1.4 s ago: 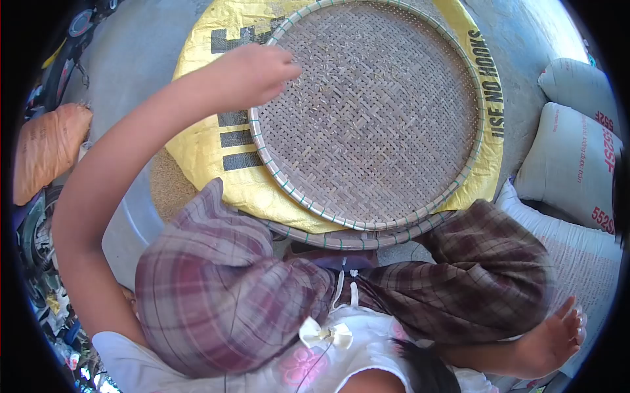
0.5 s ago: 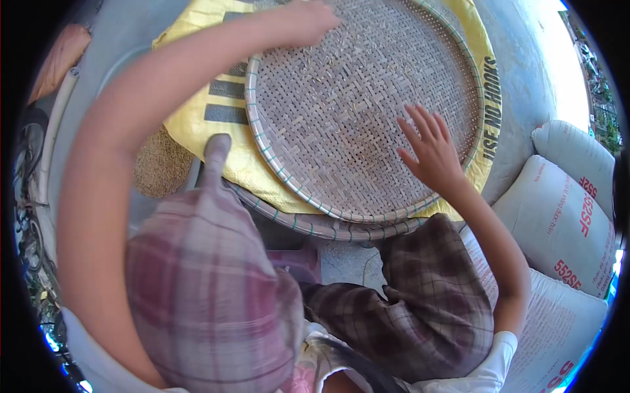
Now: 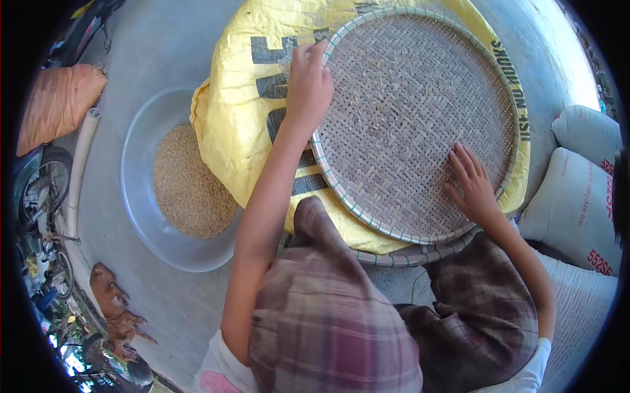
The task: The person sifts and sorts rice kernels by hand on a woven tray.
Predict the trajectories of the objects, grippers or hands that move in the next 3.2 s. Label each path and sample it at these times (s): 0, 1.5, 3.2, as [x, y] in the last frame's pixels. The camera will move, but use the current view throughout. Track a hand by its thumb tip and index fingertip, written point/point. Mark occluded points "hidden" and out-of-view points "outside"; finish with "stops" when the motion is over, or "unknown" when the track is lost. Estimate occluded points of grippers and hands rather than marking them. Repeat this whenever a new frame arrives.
left hand: [330, 68]/[328, 48] [323, 127]/[319, 117] [307, 112]/[308, 112]
right hand: [449, 186]/[453, 152] [434, 168]/[437, 140] [434, 168]/[438, 139]

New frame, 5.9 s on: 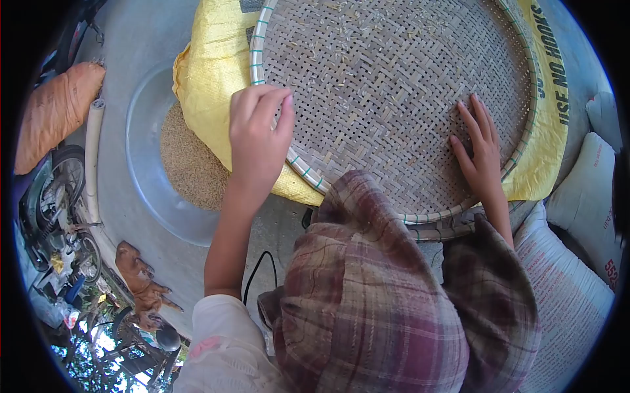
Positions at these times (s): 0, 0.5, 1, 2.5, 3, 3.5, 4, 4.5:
left hand: [281, 102]/[280, 89] [299, 86]/[297, 81] [285, 46]/[286, 43] [310, 39]/[304, 41] [309, 61]/[310, 59] [312, 72]/[309, 68] [313, 95]/[311, 89] [344, 123]/[351, 112]

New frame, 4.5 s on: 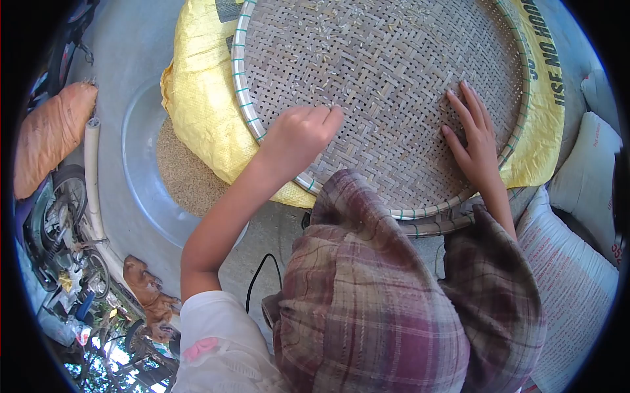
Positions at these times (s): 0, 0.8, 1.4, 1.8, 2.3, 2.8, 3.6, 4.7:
left hand: [330, 124]/[336, 111] [234, 116]/[225, 97] [293, 76]/[289, 72] [156, 145]/[156, 122] [261, 106]/[262, 88] [292, 78]/[288, 78] [296, 75]/[296, 64] unknown

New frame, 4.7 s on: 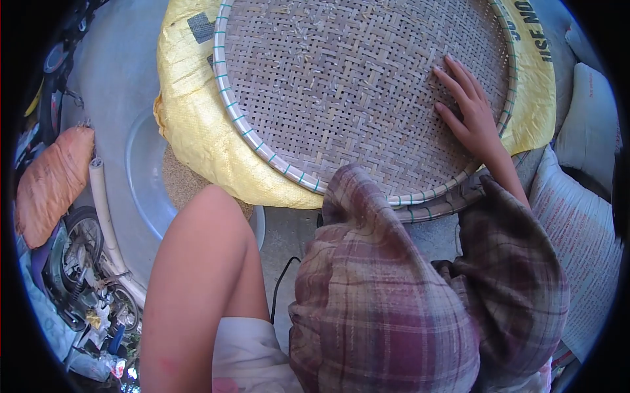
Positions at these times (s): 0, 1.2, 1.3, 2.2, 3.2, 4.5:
right hand: [441, 104]/[437, 71] [442, 99]/[443, 94] [443, 98]/[445, 94] [443, 100]/[443, 97] [439, 98]/[443, 98] [446, 94]/[449, 93]

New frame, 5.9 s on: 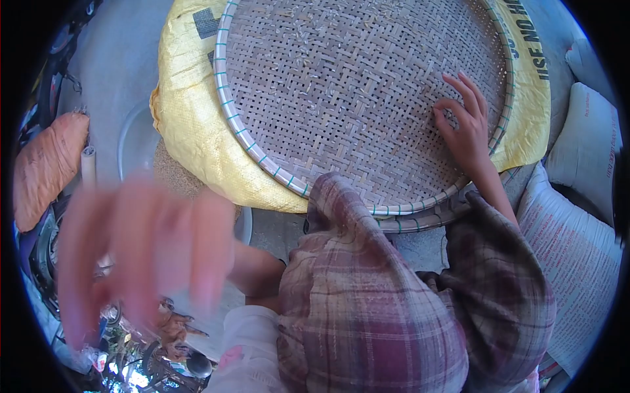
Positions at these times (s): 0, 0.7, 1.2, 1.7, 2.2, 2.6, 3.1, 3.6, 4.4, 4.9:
pinch of rice kernels: hidden [361, 87] [360, 89] [363, 81] [376, 122] [334, 118] [273, 97] [269, 99] [263, 111] [308, 87]
left hand: [97, 300]/[74, 326] [352, 100]/[357, 91] [358, 94]/[356, 86] [361, 92]/[359, 85] [366, 96]/[385, 100] [328, 86]/[340, 104] [279, 101]/[275, 94] [269, 97]/[265, 93] [258, 88]/[265, 94] [309, 99]/[305, 93]
right hand: [440, 110]/[442, 107] [445, 106]/[448, 105] [444, 107]/[449, 105] [444, 104]/[448, 100] [413, 119]/[413, 112] [427, 112]/[429, 85] [434, 102]/[439, 82] [434, 102]/[439, 81] unknown

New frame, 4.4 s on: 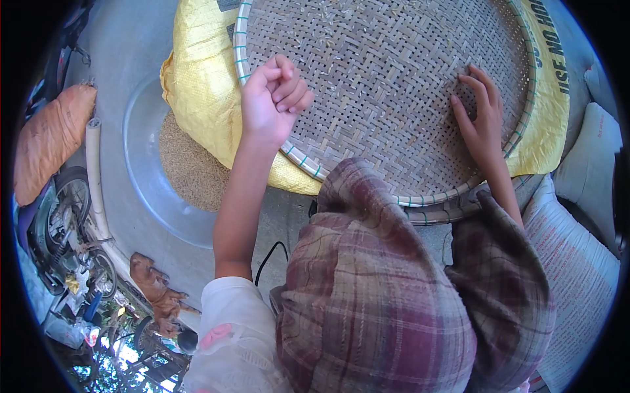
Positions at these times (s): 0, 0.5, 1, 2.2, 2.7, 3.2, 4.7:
pinch of rice kernels: [282, 86] [329, 68] [283, 71] [327, 41] [318, 33] hidden hidden
left hand: [279, 62]/[286, 69] [330, 79]/[325, 74] [278, 33]/[272, 61] [330, 44]/[325, 41] [318, 36]/[315, 38] [176, 139]/[162, 144] [163, 146]/[137, 138]

